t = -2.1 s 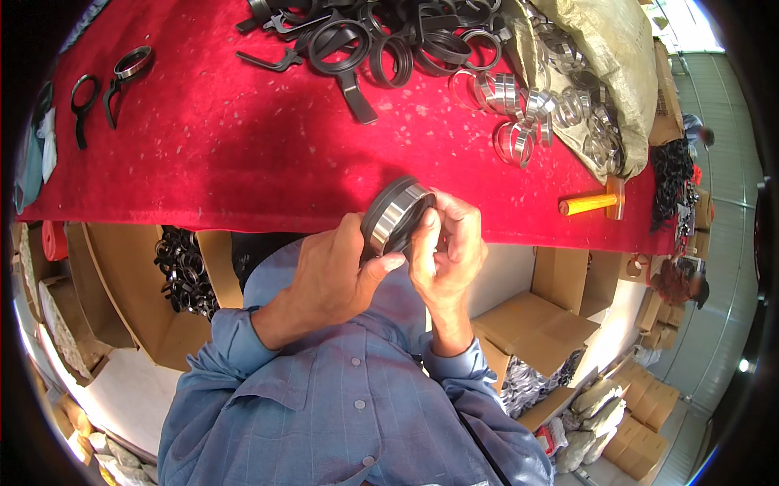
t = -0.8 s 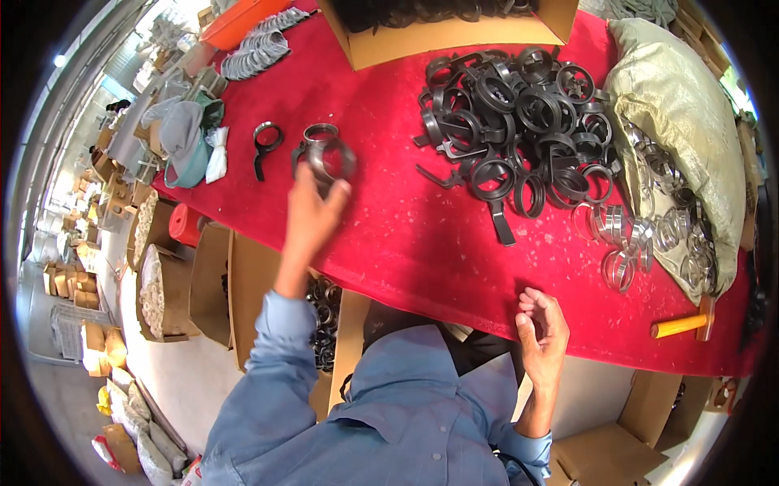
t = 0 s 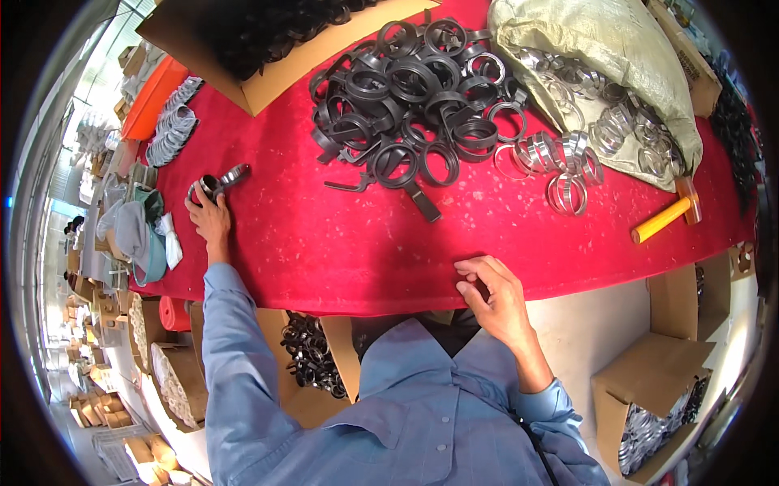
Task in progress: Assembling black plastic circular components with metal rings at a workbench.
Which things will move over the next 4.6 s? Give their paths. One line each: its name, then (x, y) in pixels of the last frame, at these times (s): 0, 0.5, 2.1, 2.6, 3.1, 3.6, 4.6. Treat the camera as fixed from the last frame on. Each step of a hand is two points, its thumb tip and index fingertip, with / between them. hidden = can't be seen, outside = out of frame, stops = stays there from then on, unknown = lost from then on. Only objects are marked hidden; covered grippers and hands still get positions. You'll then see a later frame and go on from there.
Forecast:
black plastic ring holder: (376, 165) (372, 157) (403, 228) (402, 229) (438, 247) (478, 285) (474, 275)
shiny metal ring: hidden (566, 195) (484, 245) (488, 254) (480, 279) (473, 293) (470, 274)
left hand: (221, 195)/(196, 182) (357, 188)/(356, 160) (407, 255)/(412, 246) (405, 257)/(410, 247) (454, 289)/(442, 265) (487, 325)/(477, 293) (465, 312)/(466, 292)
right hand: (464, 285)/(464, 266) (525, 249)/(540, 218) (482, 273)/(527, 202) (479, 282)/(582, 228) (460, 322)/(579, 242) (446, 328)/(519, 250) (462, 348)/(514, 215)

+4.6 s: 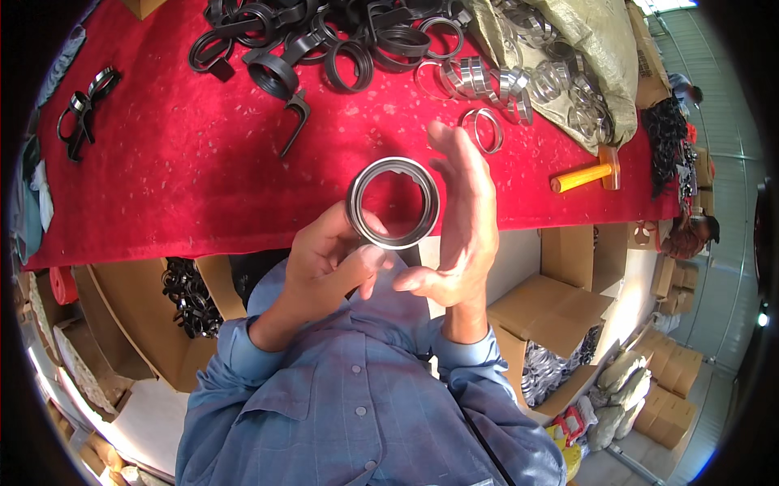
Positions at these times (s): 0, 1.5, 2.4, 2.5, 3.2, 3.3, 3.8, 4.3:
black plastic ring holder: (393, 204) (411, 236) (402, 243) (402, 246) (414, 265) (413, 263) (390, 214) (384, 217)
shiny metal ring: (393, 203) (411, 236) (403, 246) (403, 248) (415, 267) (414, 265) (394, 214) (388, 218)
left hand: (379, 252)/(378, 226) (377, 265)/(392, 260) (382, 285)/(379, 265) (384, 290)/(378, 265) (406, 312)/(374, 286) (407, 312)/(375, 288) (382, 257)/(366, 245) (375, 259)/(353, 247)
right hand: (386, 302)/(457, 135) (390, 304)/(390, 184) (410, 308)/(403, 175) (420, 309)/(408, 172) (461, 265)/(411, 222) (463, 257)/(413, 219) (365, 258)/(394, 246) (364, 257)/(383, 253)

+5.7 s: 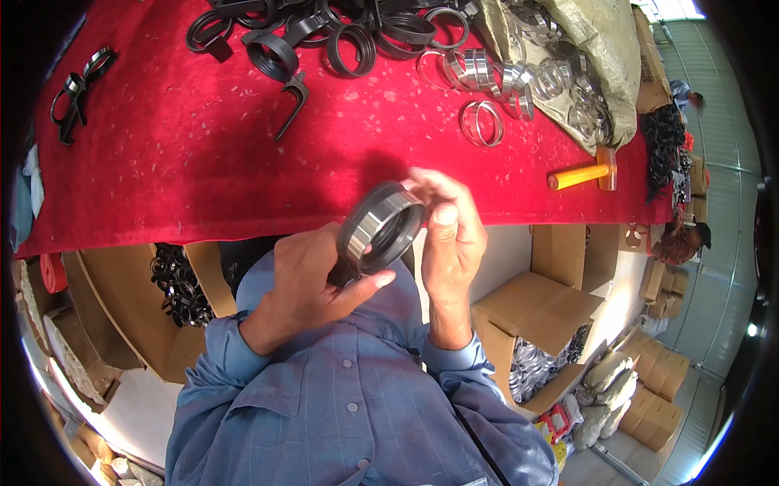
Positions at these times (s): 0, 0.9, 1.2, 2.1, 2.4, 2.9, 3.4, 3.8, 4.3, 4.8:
black plastic ring holder: (382, 227) (374, 218) (371, 217) (389, 247) (378, 241) (376, 248) (157, 102) (97, 64) stops
shiny metal ring: (385, 228) (382, 218) (378, 217) (393, 250) (381, 241) (377, 242) (160, 103) (127, 83) (98, 65) (98, 65)
black plastic ring holder: (208, 30) (208, 30) (208, 30) (208, 30) (208, 30) (208, 30) (208, 30) (208, 30) (202, 43) (168, 97)
shiny metal ring: (482, 124) (482, 124) (482, 124) (482, 124) (482, 124) (482, 124) (482, 124) (482, 124) (484, 122) (448, 133)
shiny metal ring: (481, 124) (481, 124) (481, 124) (481, 124) (481, 124) (481, 124) (481, 124) (481, 124) (485, 123) (450, 133)
left hand: (395, 281)/(364, 251) (376, 255)/(347, 245) (379, 258)/(345, 245) (385, 290)/(361, 265) (382, 281)/(353, 265) (371, 255)/(360, 242) (180, 133)/(177, 130) (138, 52)/(129, 39) (190, 72)/(184, 62) (172, 140)/(163, 113)
right hand: (446, 202)/(416, 179) (357, 263)/(377, 253) (357, 265)/(381, 249) (438, 234)/(404, 205) (422, 218)/(400, 205) (414, 215)/(398, 211) (406, 195)/(402, 180) (442, 176)/(455, 158) (464, 153)/(487, 141) (451, 155)/(448, 158)

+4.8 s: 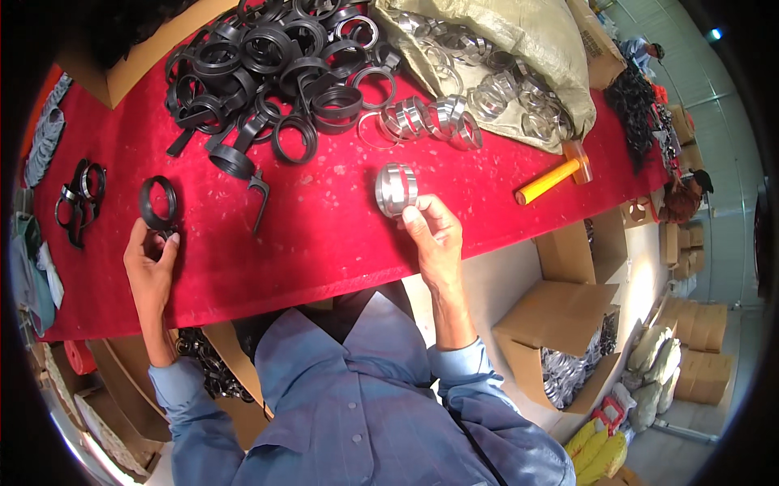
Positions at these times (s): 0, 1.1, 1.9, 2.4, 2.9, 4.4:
black plastic ring holder: (159, 203) (284, 219) (309, 222) (310, 223) (296, 222) (354, 256)
shiny metal ring: (396, 191) (337, 229) (353, 226) (358, 233) (353, 253) (339, 303)
left hand: (171, 240)/(159, 218) (312, 254)/(298, 227) (323, 247)/(328, 242) (327, 249)/(329, 235) (313, 251)/(312, 231) (365, 306)/(371, 275)
right hand: (404, 209)/(403, 212) (412, 209)/(415, 188) (392, 248)/(375, 247) (387, 259)/(379, 255) (367, 287)/(371, 280) (360, 324)/(334, 272)

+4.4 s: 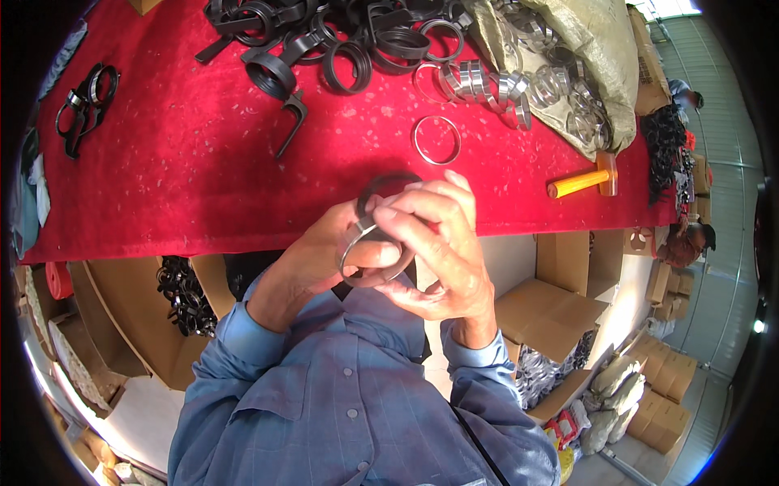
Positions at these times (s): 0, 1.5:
black plastic ring holder: (389, 204) (398, 221)
shiny metal ring: (375, 253) (402, 222)
left hand: (398, 262)/(405, 229) (383, 275)/(394, 232)
right hand: (383, 282)/(378, 215) (381, 269)/(430, 181)

